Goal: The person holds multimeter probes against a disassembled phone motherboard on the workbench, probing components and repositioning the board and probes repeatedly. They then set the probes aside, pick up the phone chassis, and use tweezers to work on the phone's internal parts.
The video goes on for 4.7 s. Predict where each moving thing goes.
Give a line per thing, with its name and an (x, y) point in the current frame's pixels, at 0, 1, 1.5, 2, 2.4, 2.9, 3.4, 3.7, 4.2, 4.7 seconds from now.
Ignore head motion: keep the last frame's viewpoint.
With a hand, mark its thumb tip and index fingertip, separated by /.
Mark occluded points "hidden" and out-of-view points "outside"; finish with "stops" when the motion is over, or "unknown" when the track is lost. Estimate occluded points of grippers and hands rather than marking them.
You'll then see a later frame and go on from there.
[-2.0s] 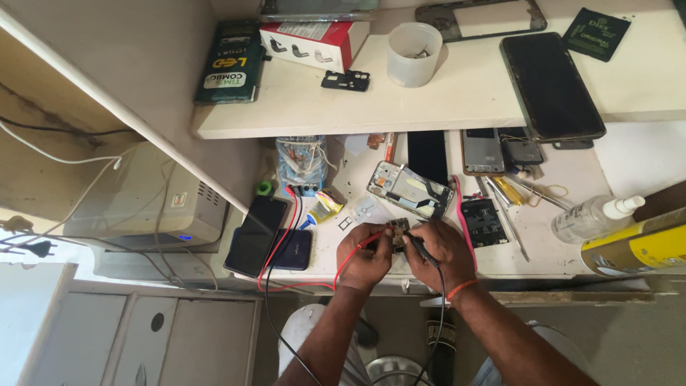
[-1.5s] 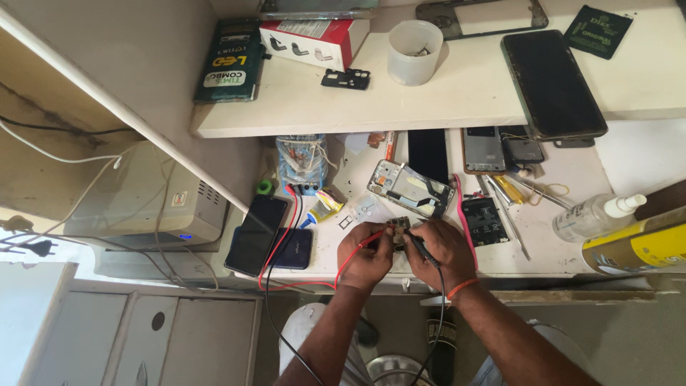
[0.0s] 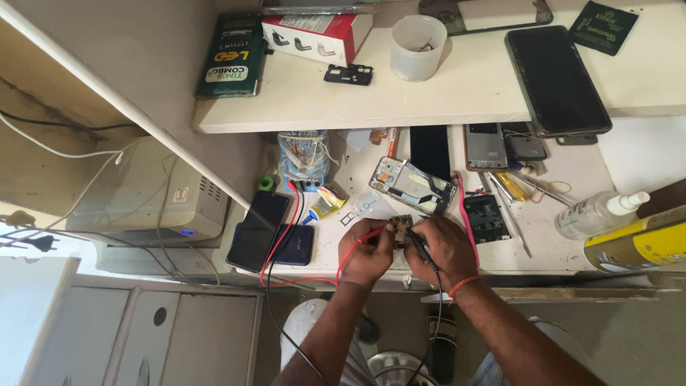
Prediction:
red multimeter probe: (371, 235) (371, 243) (371, 250) (370, 256) (369, 256) (366, 277) (380, 283) (378, 316) (390, 284) (387, 282)
black multimeter probe: (419, 246) (420, 255) (419, 263) (418, 269) (417, 267) (415, 292) (430, 301) (428, 339) (428, 308) (427, 299)
phone motherboard: (401, 229) (401, 229) (401, 229) (401, 229) (401, 229) (401, 229) (409, 256) (403, 278) (404, 265) (396, 273)
left hand: (391, 224)/(386, 227) (390, 234)/(386, 235) (390, 241)/(386, 244) (389, 247)/(384, 249) (388, 246)/(382, 247) (386, 269)/(381, 269) (396, 278)/(390, 277) (391, 317)/(382, 310) (399, 283)/(387, 276) (396, 277)/(388, 272)
right hand: (410, 241)/(418, 233) (410, 250)/(416, 239) (411, 258)/(416, 250) (409, 263)/(415, 257) (408, 262)/(414, 255) (406, 286)/(414, 280) (417, 293)/(428, 285) (416, 332)/(428, 326) (421, 299)/(430, 291) (422, 292)/(426, 281)

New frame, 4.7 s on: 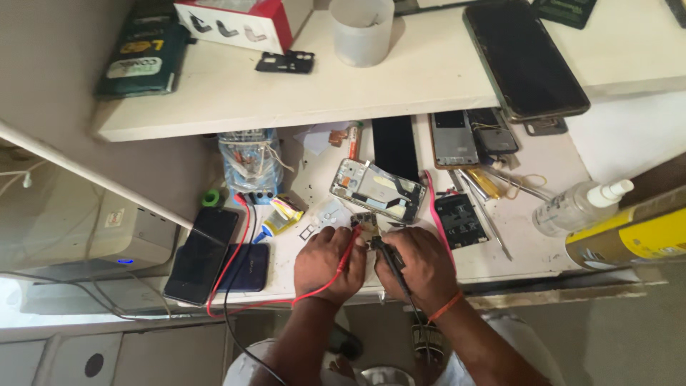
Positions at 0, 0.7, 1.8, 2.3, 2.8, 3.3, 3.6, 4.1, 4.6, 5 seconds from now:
black multimeter probe: (389, 259) (388, 250) (394, 240) (393, 245) (392, 246) (390, 246) (388, 246) stops
left hand: (358, 243)/(350, 240) (348, 239)/(339, 233) (349, 243)/(340, 239) (349, 246)/(341, 240) (350, 246)/(343, 239) (350, 250)/(344, 240) (347, 254)/(343, 240) (347, 254)/(345, 238) (351, 250)/(346, 234) (354, 253)/(348, 237)
right hand: (385, 254)/(387, 240) (373, 247)/(371, 227) (374, 237)/(373, 225) (371, 241)/(370, 228) (370, 242)/(368, 230) (370, 241)/(368, 230) (368, 242)/(367, 231) (367, 241)/(366, 230) (368, 238)/(369, 230) (370, 240)/(372, 235)

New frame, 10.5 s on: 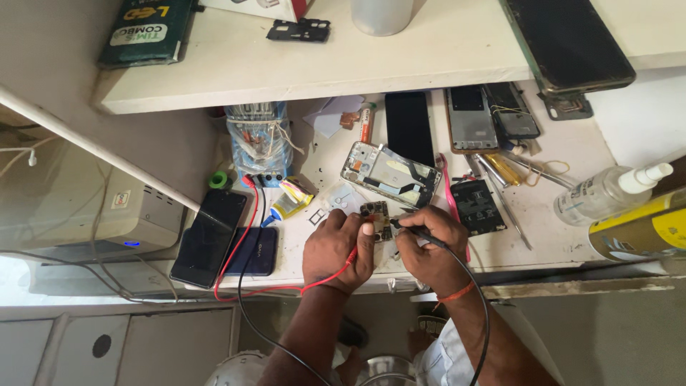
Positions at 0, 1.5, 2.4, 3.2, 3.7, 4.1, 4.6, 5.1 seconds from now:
red multimeter probe: (357, 244) (361, 251) (362, 253) (362, 255) stops
black multimeter probe: (421, 234) (421, 240) (421, 242) (421, 244) (421, 246) (421, 246) (420, 248) (416, 238)
left hand: (369, 226)/(363, 225) (377, 233)/(369, 230) (378, 234)/(369, 231) (377, 237)/(367, 234) (377, 238)/(369, 234) (377, 238)/(369, 235) (375, 238)/(367, 235) (372, 243)/(360, 239)

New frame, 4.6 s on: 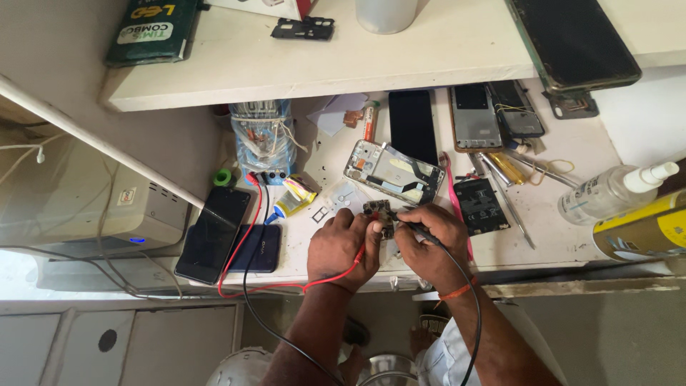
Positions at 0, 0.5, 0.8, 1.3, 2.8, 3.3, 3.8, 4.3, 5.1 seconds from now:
red multimeter probe: (362, 243) (360, 243) (357, 242) (357, 245) (358, 246) (361, 245) (350, 257) (333, 239) (335, 231)
black multimeter probe: (423, 233) (420, 223) (418, 230) (414, 238) (413, 241) (425, 224) (402, 254) (390, 251) (425, 216)
phone motherboard: (379, 218) (379, 218) (379, 218) (379, 218) (379, 218) (379, 218) (371, 244) (377, 243) (389, 229)
left hand: (378, 224)/(370, 222) (375, 228)/(363, 225) (370, 227)/(355, 226) (366, 226)/(354, 227) (366, 233)/(357, 228) (372, 231)/(359, 233) (369, 238)/(355, 242) (352, 238)/(343, 233) (355, 225)/(344, 222)
right hand: (403, 223)/(403, 214) (405, 220)/(405, 208) (405, 226)/(402, 212) (396, 232)/(392, 217) (396, 234)/(391, 221) (412, 220)/(411, 204) (385, 250)/(381, 222) (371, 255)/(372, 224) (415, 218)/(417, 199)

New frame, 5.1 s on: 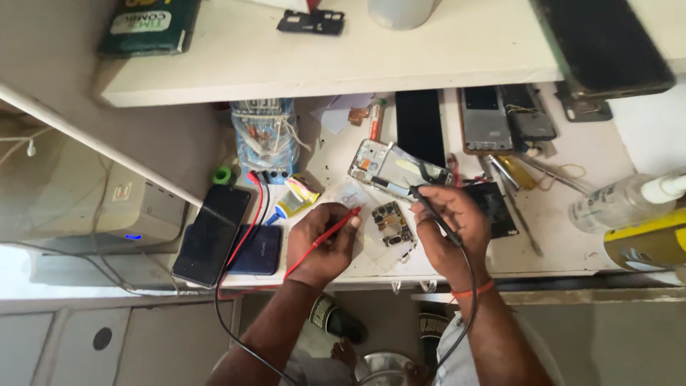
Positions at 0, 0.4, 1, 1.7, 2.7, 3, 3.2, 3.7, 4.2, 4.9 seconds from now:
red multimeter probe: (337, 226) (344, 229) (347, 229) (350, 229) (351, 230) (352, 230) (353, 231) (354, 234) (350, 242) hidden
black multimeter probe: (432, 212) (430, 212) (424, 210) (427, 210) (425, 210) (427, 210) (427, 210) (425, 214) (418, 230) hidden
left hand: (358, 221)/(347, 217) (364, 224)/(355, 219) (368, 225)/(362, 219) (369, 227)/(363, 219) (367, 228)/(363, 220) (369, 228)/(364, 220) (369, 229)/(365, 221) (370, 232)/(366, 224) (372, 236)/(364, 230) (302, 367)/(302, 343)
right hand: (421, 214)/(425, 195) (407, 218)/(403, 209) (404, 216)/(400, 206) (404, 215)/(400, 205) (402, 216)/(398, 207) (403, 215)/(399, 208) (402, 215)/(398, 208) (402, 218)/(399, 212) (405, 221)/(403, 200) (382, 274)/(371, 241)

